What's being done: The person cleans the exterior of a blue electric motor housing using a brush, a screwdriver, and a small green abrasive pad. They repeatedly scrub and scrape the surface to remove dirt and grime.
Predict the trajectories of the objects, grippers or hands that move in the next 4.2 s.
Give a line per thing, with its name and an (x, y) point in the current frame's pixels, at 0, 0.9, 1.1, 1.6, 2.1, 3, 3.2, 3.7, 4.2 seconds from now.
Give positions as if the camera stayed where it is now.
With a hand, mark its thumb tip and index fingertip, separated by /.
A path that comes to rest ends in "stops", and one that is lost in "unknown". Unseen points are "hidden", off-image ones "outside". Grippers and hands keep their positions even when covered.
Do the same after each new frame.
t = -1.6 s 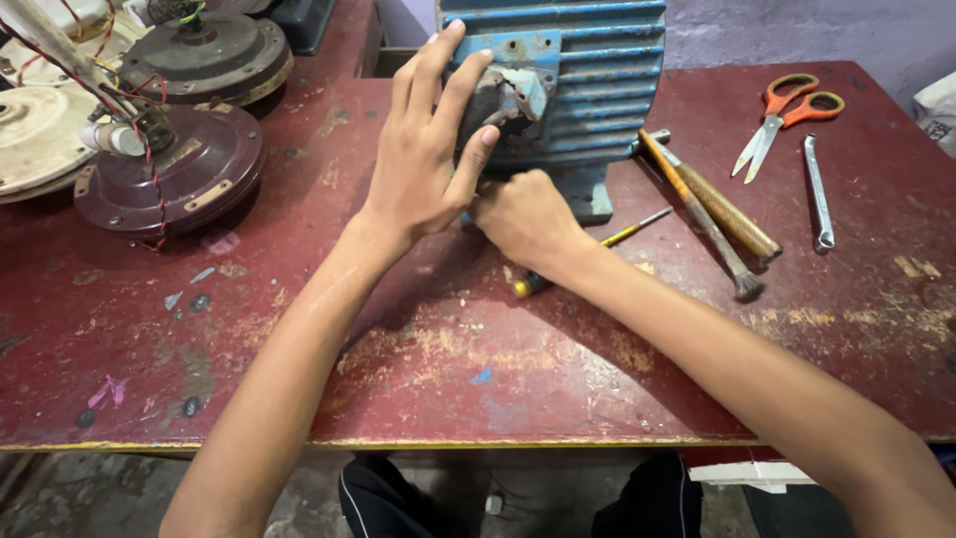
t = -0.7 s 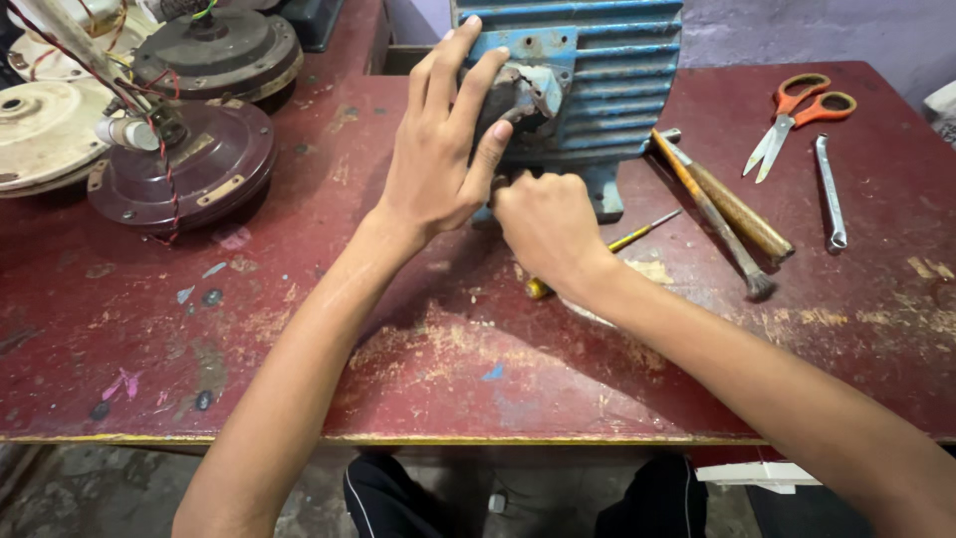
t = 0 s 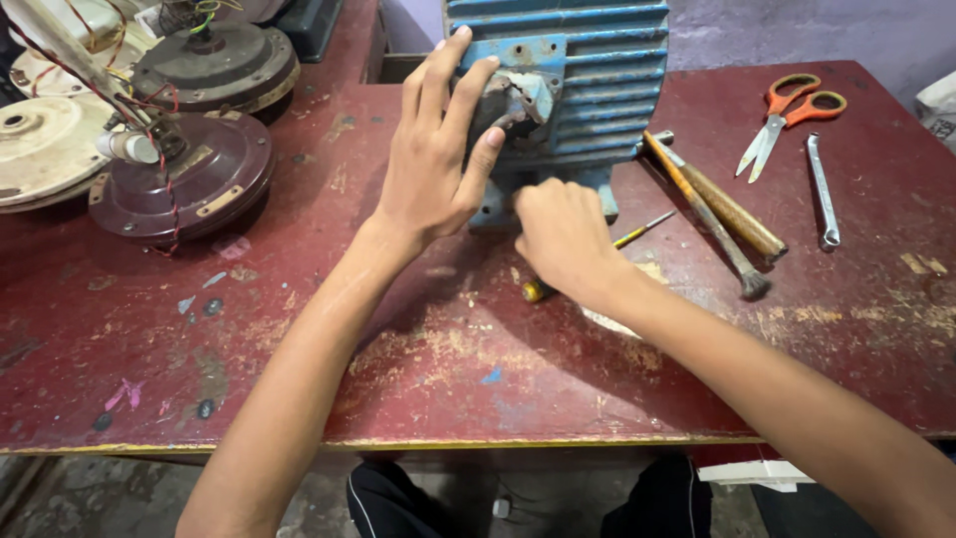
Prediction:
orange-handled paintbrush: (702, 211) (705, 221) (702, 222) (862, 172) (745, 269) (684, 287) (675, 264) (761, 226) (741, 201)
left hand: (496, 128)/(490, 58) (498, 134)/(492, 66) (498, 135)/(487, 51) (433, 124)/(421, 100) (476, 180)/(461, 137) stops
right hand: (529, 228)/(522, 219) (691, 221)/(724, 215) (686, 222)/(717, 226) (734, 130)/(745, 141) (613, 232)/(611, 211) (598, 222)/(601, 213) (600, 225)/(603, 211) (621, 194)/(620, 183) (615, 215)/(625, 209)

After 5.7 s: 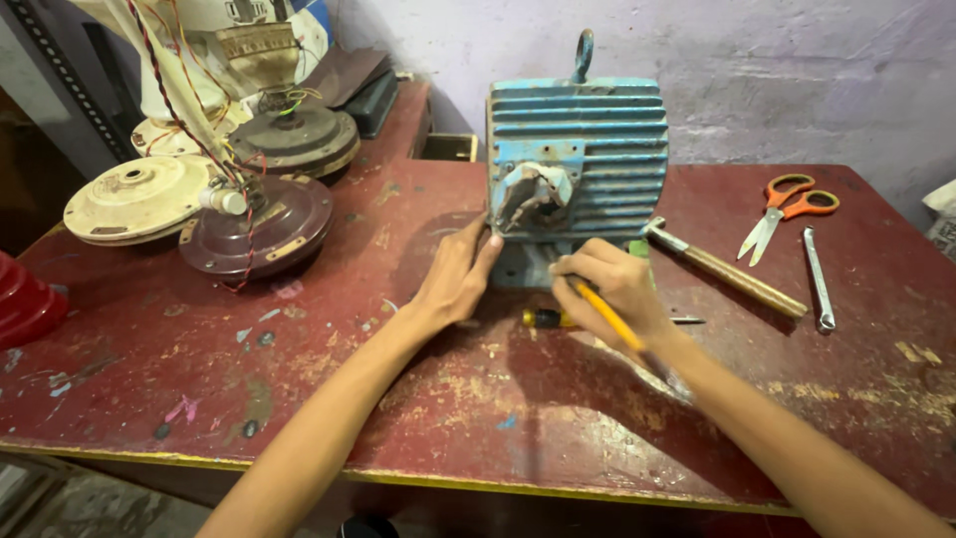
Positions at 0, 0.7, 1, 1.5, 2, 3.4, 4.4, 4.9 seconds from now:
orange-handled paintbrush: (615, 323) (607, 306) (592, 318) (555, 291) (576, 246) (612, 213) (628, 231) (712, 228)
left hand: (497, 236)/(496, 205) (494, 231)/(495, 207) (496, 232)/(495, 207) (497, 234)/(497, 211) (498, 237)/(498, 212) (491, 225)/(483, 217) (475, 212)/(453, 161) (476, 223)/(471, 236)
right hand: (550, 276)/(547, 268) (547, 292)/(545, 281) (546, 292)/(544, 283) (557, 278)/(549, 265) (553, 262)/(539, 250) (562, 267)/(558, 251) (561, 273)/(560, 258) (694, 209)/(707, 235)

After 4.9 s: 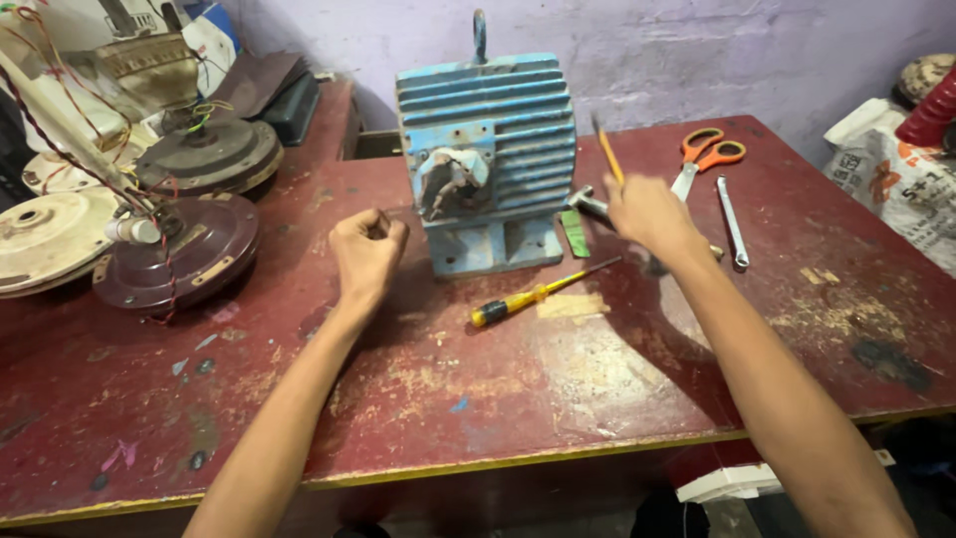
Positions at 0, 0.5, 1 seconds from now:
left hand: (398, 219)/(395, 233) (388, 209)/(390, 202) (399, 201)/(354, 141)
right hand: (605, 175)/(622, 199) (586, 216)/(580, 209) (566, 237)/(585, 226)

